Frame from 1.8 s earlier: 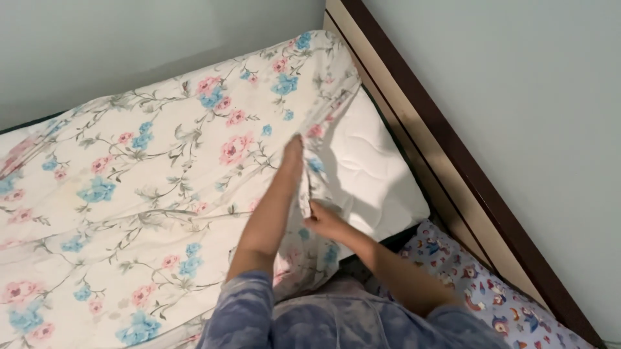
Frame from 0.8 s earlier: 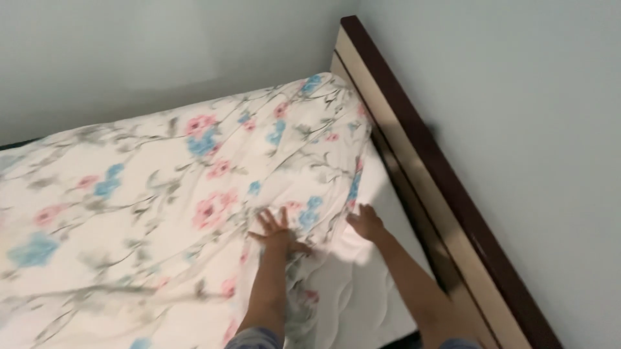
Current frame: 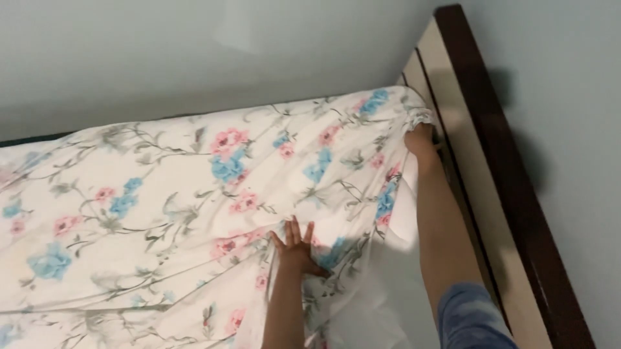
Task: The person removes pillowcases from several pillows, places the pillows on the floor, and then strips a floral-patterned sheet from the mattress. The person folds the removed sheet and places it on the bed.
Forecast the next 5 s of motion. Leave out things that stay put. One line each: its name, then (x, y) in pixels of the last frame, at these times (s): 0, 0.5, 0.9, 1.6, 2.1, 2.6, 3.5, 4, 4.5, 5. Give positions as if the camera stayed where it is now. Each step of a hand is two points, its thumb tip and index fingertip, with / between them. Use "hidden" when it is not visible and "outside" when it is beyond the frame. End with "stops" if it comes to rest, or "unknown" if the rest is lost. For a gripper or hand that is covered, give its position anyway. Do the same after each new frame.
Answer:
white floral bed sheet: (194, 218) (170, 231) (144, 249) (153, 264) (106, 295) (130, 277) outside outside outside outside
left hand: (328, 279)/(309, 222) (324, 275)/(310, 223) (325, 276)/(310, 229) (305, 256)/(302, 234) outside/(232, 338) outside/(231, 335) outside outside outside outside
right hand: (408, 131)/(417, 117) (288, 146)/(281, 137) (323, 192)/(320, 175) outside/(334, 331) (322, 339)/(333, 317) (325, 348)/(341, 315) outside outside outside outside

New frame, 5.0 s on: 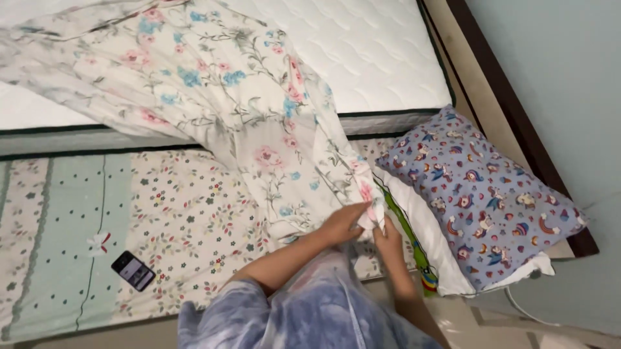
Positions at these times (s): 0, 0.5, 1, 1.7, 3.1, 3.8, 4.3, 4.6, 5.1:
white floral bed sheet: (228, 102) (221, 117) (252, 233) (244, 253) (301, 266) (289, 296) (321, 308) (320, 325) (346, 330)
left hand: (360, 230)/(368, 201) (324, 271)/(331, 254) (239, 276)/(237, 270) (372, 347)/(371, 329) (329, 291)/(329, 276) (321, 341)/(320, 322) (249, 340)/(245, 327) outside/(370, 327) outside/(312, 336)
right hand: (376, 227)/(377, 212) (333, 266)/(332, 261) (437, 338)/(436, 328) (375, 343)/(375, 318) (469, 309)/(462, 291) (423, 332)/(427, 307) outside/(513, 331) outside/(403, 340) outside/(418, 326)

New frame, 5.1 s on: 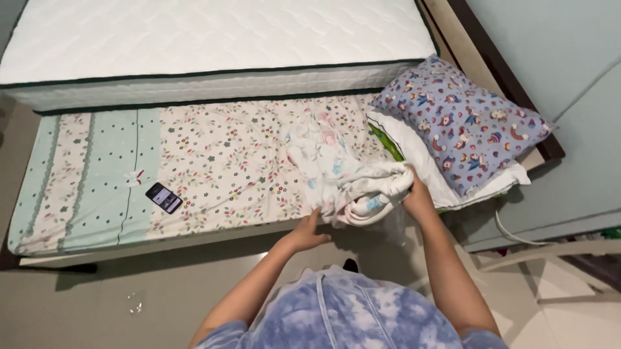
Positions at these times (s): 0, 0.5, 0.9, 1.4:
white floral bed sheet: (344, 174) (418, 186) (439, 228) (453, 249)
left hand: (329, 239)/(320, 206) (326, 215)/(305, 190) (367, 166)/(365, 169) (476, 268)/(478, 254)
right hand: (392, 185)/(400, 165) (491, 199)/(535, 180) (571, 273)/outside (454, 273)/(467, 265)

